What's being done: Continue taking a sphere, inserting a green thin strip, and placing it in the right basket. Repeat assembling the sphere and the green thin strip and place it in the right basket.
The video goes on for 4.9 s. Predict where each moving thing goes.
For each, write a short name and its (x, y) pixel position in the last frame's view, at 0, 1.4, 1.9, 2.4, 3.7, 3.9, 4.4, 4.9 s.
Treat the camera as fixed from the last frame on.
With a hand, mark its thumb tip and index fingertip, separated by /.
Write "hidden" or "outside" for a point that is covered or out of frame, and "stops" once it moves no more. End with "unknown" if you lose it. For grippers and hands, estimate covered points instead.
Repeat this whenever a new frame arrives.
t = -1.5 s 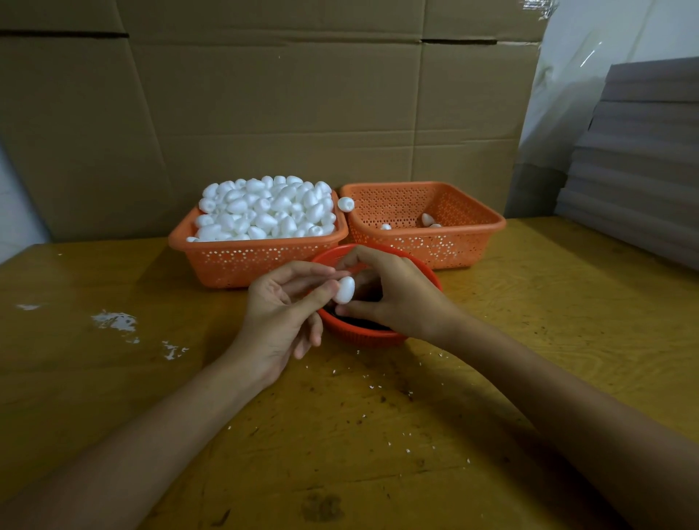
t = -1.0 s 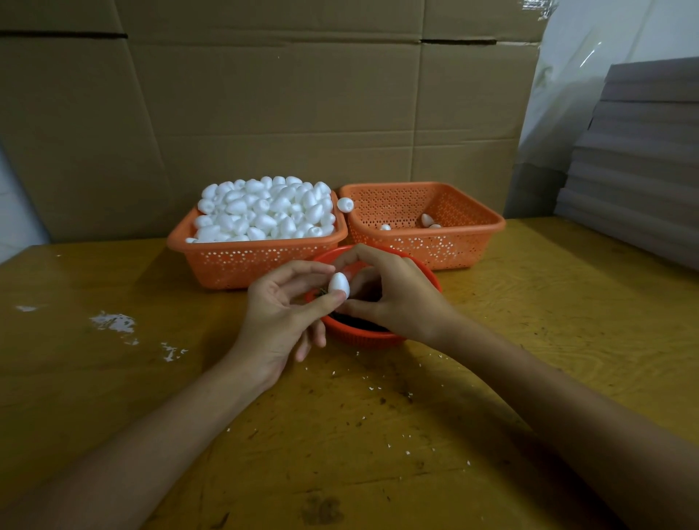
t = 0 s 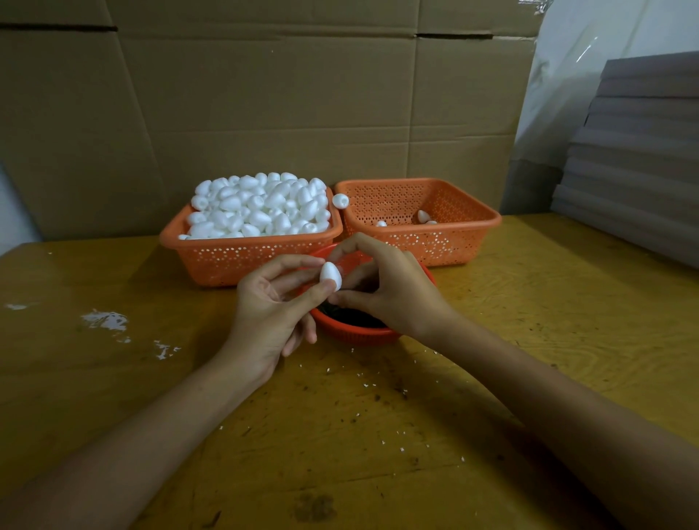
white foam egg: (331, 276) (444, 205) hidden hidden hidden hidden hidden hidden
white foam egg: hidden hidden hidden hidden (227, 224) (203, 196) (329, 263) (327, 295)
left hand: (331, 283)/(321, 265) (355, 304)/(358, 309) (370, 318)/(369, 329) (368, 319)/(365, 326) (220, 234)/(211, 221) (210, 202)/(209, 193) (321, 268)/(329, 247) (316, 297)/(325, 270)
right hand: (332, 299)/(336, 263) (449, 218)/(451, 221) (409, 216)/(405, 211) (345, 311)/(328, 302) (343, 313)/(331, 299) (344, 315)/(331, 300) (344, 315)/(331, 296) (347, 315)/(336, 302)

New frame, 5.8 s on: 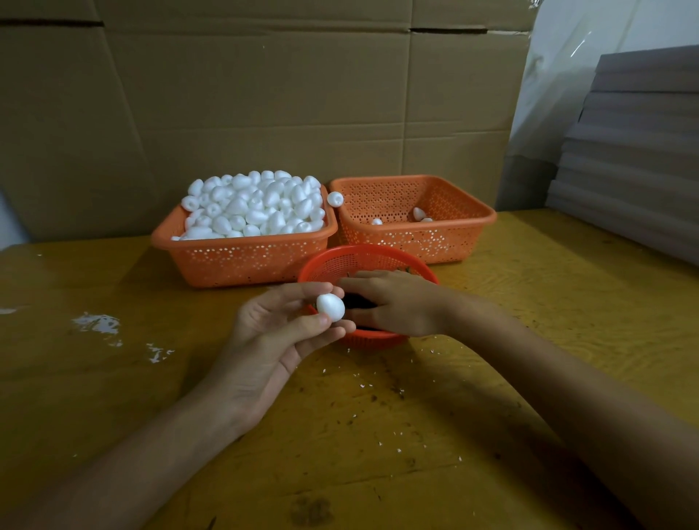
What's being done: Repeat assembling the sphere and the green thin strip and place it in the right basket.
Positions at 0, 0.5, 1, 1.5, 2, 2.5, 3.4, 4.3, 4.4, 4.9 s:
white foam egg: (330, 307) (341, 316) (344, 321) (347, 322) (342, 316) (339, 313) (339, 314) (341, 318) (340, 318) (343, 327)
left hand: (335, 315)/(336, 287) (348, 333)/(339, 287) (348, 341)/(344, 295) (352, 336)/(347, 304) (346, 330)/(343, 304) (339, 323)/(343, 289) (341, 322)/(342, 294) (344, 323)/(341, 298) (340, 323)/(338, 300) (346, 338)/(345, 311)

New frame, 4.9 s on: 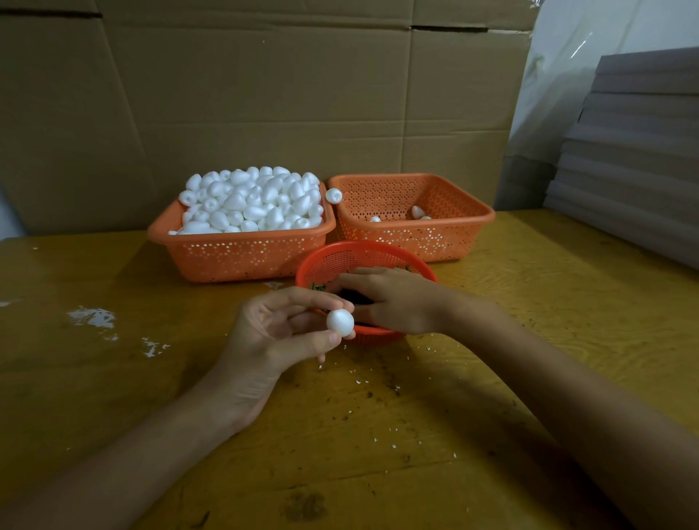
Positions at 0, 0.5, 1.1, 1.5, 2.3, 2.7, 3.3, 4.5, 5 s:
white foam egg: (340, 322) (339, 321) (309, 288) (298, 281) (312, 288) (309, 287) (303, 282) (317, 289) (327, 300)
left hand: (343, 333)/(342, 307) (342, 334)/(341, 304) (308, 294)/(306, 258) (297, 285)/(289, 262) (317, 299)/(304, 273) (315, 298)/(300, 277) (304, 290)/(290, 274) (320, 301)/(293, 248) (330, 312)/(312, 263)
right hand: (338, 308)/(328, 298) (342, 309)/(334, 299) (339, 286)/(337, 278) (342, 293)/(346, 272) (334, 300)/(338, 269) (335, 296)/(332, 261) (332, 296)/(326, 262) (326, 302)/(333, 283) (326, 304)/(328, 288)

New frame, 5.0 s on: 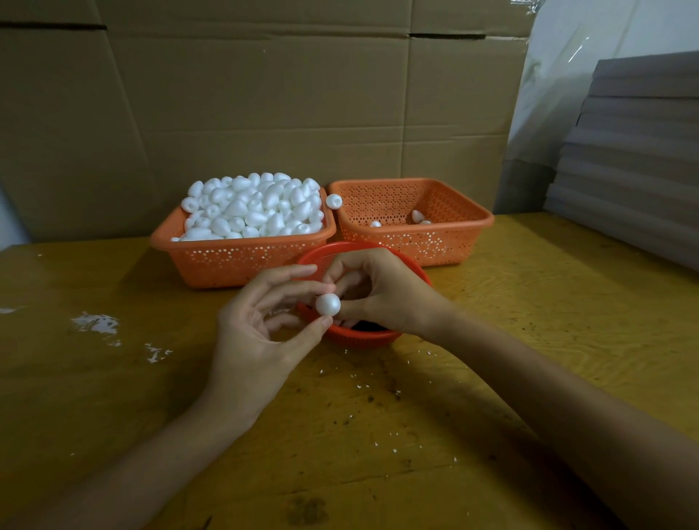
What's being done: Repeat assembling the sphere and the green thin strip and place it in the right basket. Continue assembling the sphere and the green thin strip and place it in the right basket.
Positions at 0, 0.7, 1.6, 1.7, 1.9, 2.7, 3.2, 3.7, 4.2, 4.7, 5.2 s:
white foam egg: (328, 305) (317, 293) (303, 290) (302, 289) (303, 288) (303, 283) (438, 207) hidden hidden hidden hidden
thin green strip: hidden hidden hidden hidden hidden hidden hidden hidden hidden (334, 291) (351, 272)
left hand: (331, 317)/(313, 269) (323, 304)/(298, 265) (313, 297)/(301, 270) (313, 295)/(301, 272) (310, 296)/(300, 270) (312, 301)/(289, 257) (323, 311)/(319, 272) (332, 321)/(341, 296) (330, 322)/(337, 323) stops
right hand: (326, 309)/(329, 293) (324, 311)/(323, 301) (324, 308)/(321, 302) (323, 308)/(321, 302) (324, 307)/(322, 301) (324, 299)/(323, 295) (437, 219)/(434, 230) (441, 210)/(436, 230) (340, 318)/(322, 307) (343, 298)/(343, 290) (356, 263)/(358, 249)

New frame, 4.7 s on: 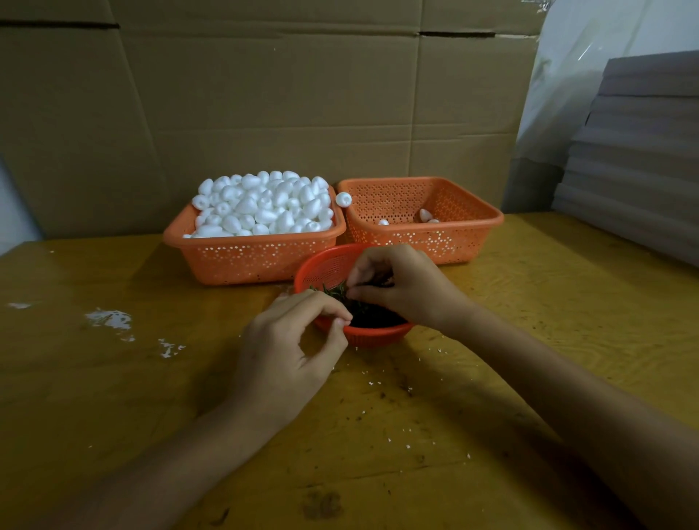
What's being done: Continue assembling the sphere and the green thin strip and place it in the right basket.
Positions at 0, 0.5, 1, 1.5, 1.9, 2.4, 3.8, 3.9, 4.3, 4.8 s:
thin green strip: (345, 288) (363, 270) (359, 270) (355, 276) (350, 277) (350, 276) (346, 275) (346, 284) stops
left hand: (340, 317)/(346, 321) (341, 319)/(347, 321) (340, 319)/(346, 321) (339, 313)/(348, 284) (340, 313)/(354, 289) (336, 313)/(353, 290) (307, 262)/(315, 250) (295, 225)/(300, 205) (308, 221)/(317, 218) (322, 224)/(323, 221)
right hand: (355, 295)/(354, 288) (368, 261)/(369, 247) (372, 261)/(373, 245) (361, 271)/(363, 255) (356, 272)/(355, 258) (358, 287)/(351, 285) (357, 280)/(354, 283) (357, 281)/(352, 285) (358, 285)/(353, 287) (359, 287)/(352, 288)

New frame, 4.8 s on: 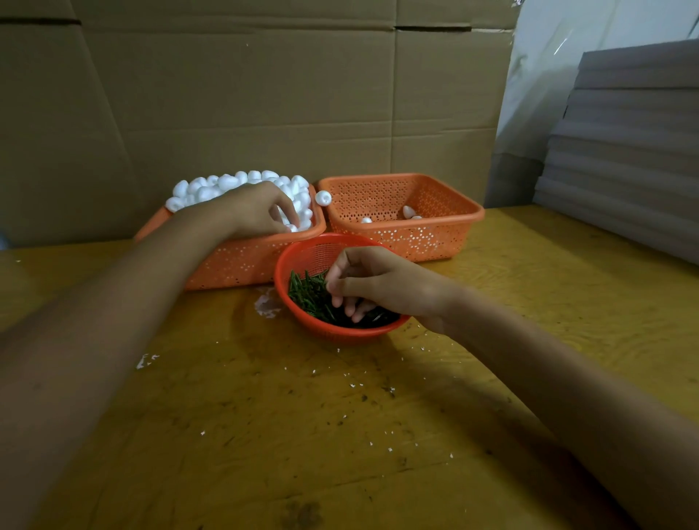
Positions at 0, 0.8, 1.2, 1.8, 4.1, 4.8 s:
white foam egg: hidden (258, 193) (235, 199) (275, 295) (284, 319) (296, 322)
left hand: (301, 223)/(302, 220) (262, 195)/(281, 197) (225, 186)/(253, 193) (268, 291)/(278, 281) (285, 325)/(286, 295) (304, 335)/(302, 307)

